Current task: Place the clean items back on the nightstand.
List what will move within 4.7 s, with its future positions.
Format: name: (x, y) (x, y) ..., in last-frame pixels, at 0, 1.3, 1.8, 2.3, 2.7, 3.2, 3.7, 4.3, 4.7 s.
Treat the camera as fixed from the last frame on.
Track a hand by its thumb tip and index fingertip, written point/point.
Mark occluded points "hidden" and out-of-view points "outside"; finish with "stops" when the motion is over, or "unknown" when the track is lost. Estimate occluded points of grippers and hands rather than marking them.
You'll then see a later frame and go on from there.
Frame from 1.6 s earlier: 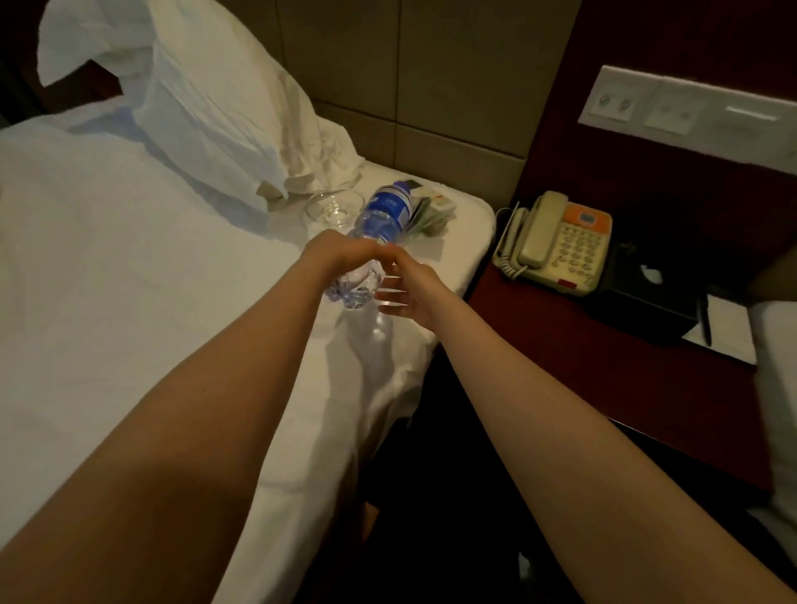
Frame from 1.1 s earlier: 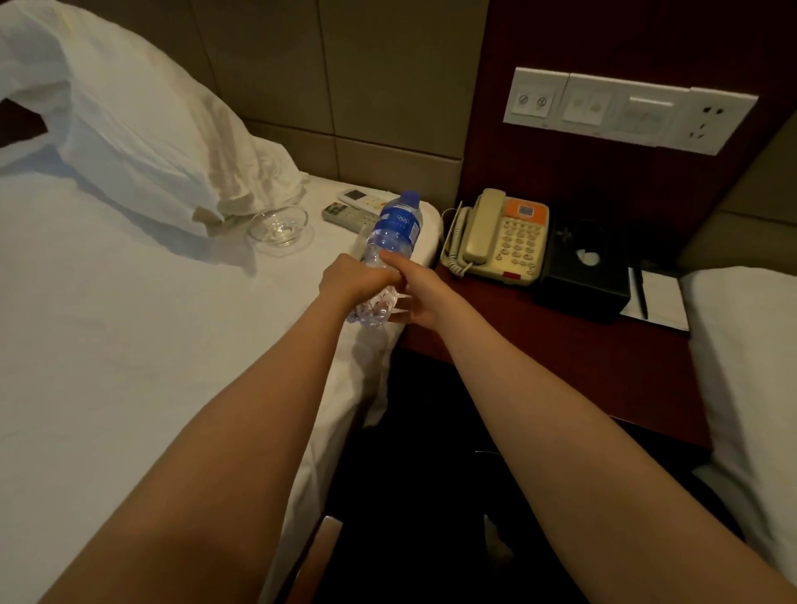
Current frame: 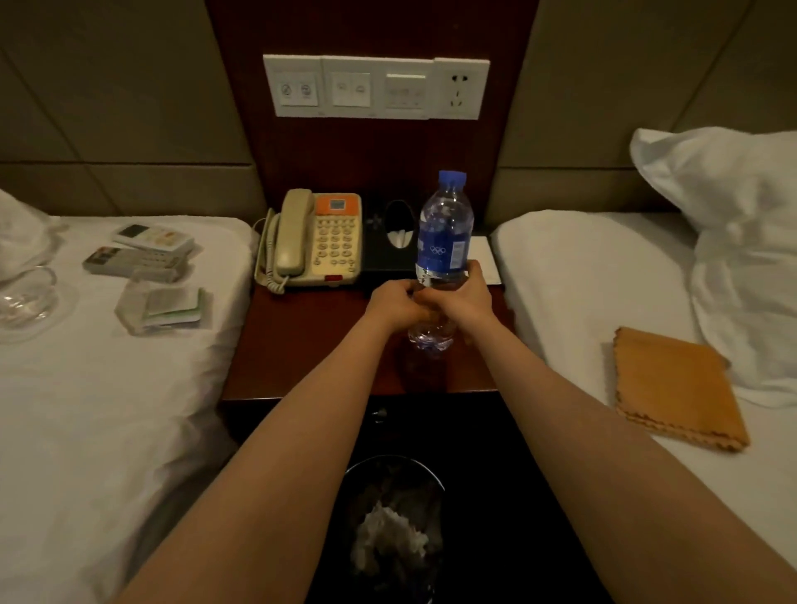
clear water bottle with blue label: (441, 264) (499, 256) stops
clear holder with green packets: (162, 306) (162, 306) (162, 306) (150, 293) (110, 281) (87, 300) (144, 285) (237, 278) (372, 280)
round glass ashtray: (22, 301) (22, 301) (22, 301) (22, 301) (22, 301) (22, 301) (15, 301) (114, 304) (279, 310)
left hand: (439, 319)/(429, 298) (354, 297)/(363, 267) (138, 298)/(122, 275) (166, 302)/(125, 284) (85, 281)/(107, 296) (34, 286)/(88, 300) (5, 315)/(21, 326) (88, 331)/(95, 324) (244, 328)/(252, 325)
right hand: (415, 292)/(450, 261) (418, 292)/(418, 280) (202, 314)/(192, 322) (184, 316)/(169, 314) (131, 242)/(135, 273) (103, 324)/(112, 281) (150, 309)/(171, 269) (239, 305)/(260, 268) (372, 305)/(394, 273)

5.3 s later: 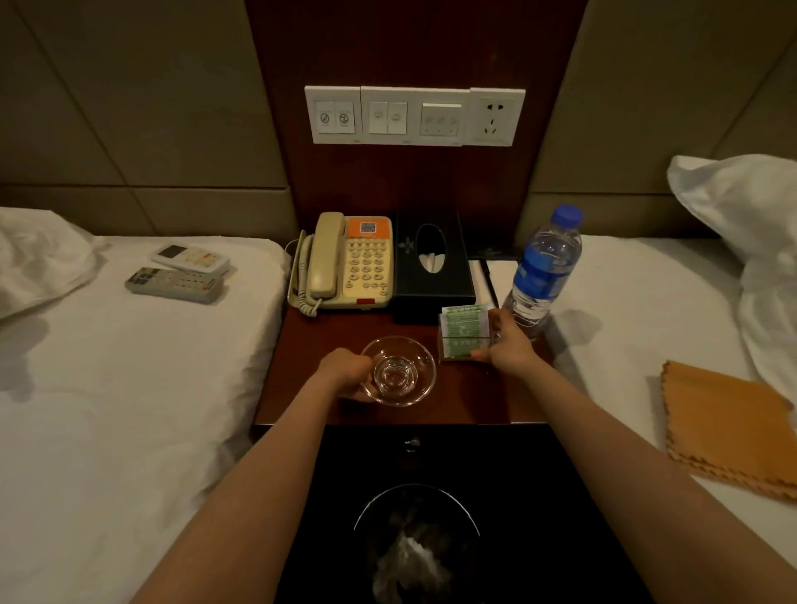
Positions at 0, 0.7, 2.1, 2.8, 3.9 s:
gray TV remote: (174, 285) (174, 285) (174, 285) (186, 284) (228, 336)
white air conditioner remote: (189, 259) (189, 259) (189, 259) (187, 257) (256, 326)
left hand: (368, 375)/(370, 377) (377, 375)/(379, 375) (190, 298)/(193, 304) (198, 275)/(196, 281) (228, 355)/(240, 342)
right hand: (474, 356)/(484, 318) (485, 338)/(476, 319) (270, 279)/(265, 269) (192, 268)/(215, 270) (252, 359)/(256, 359)

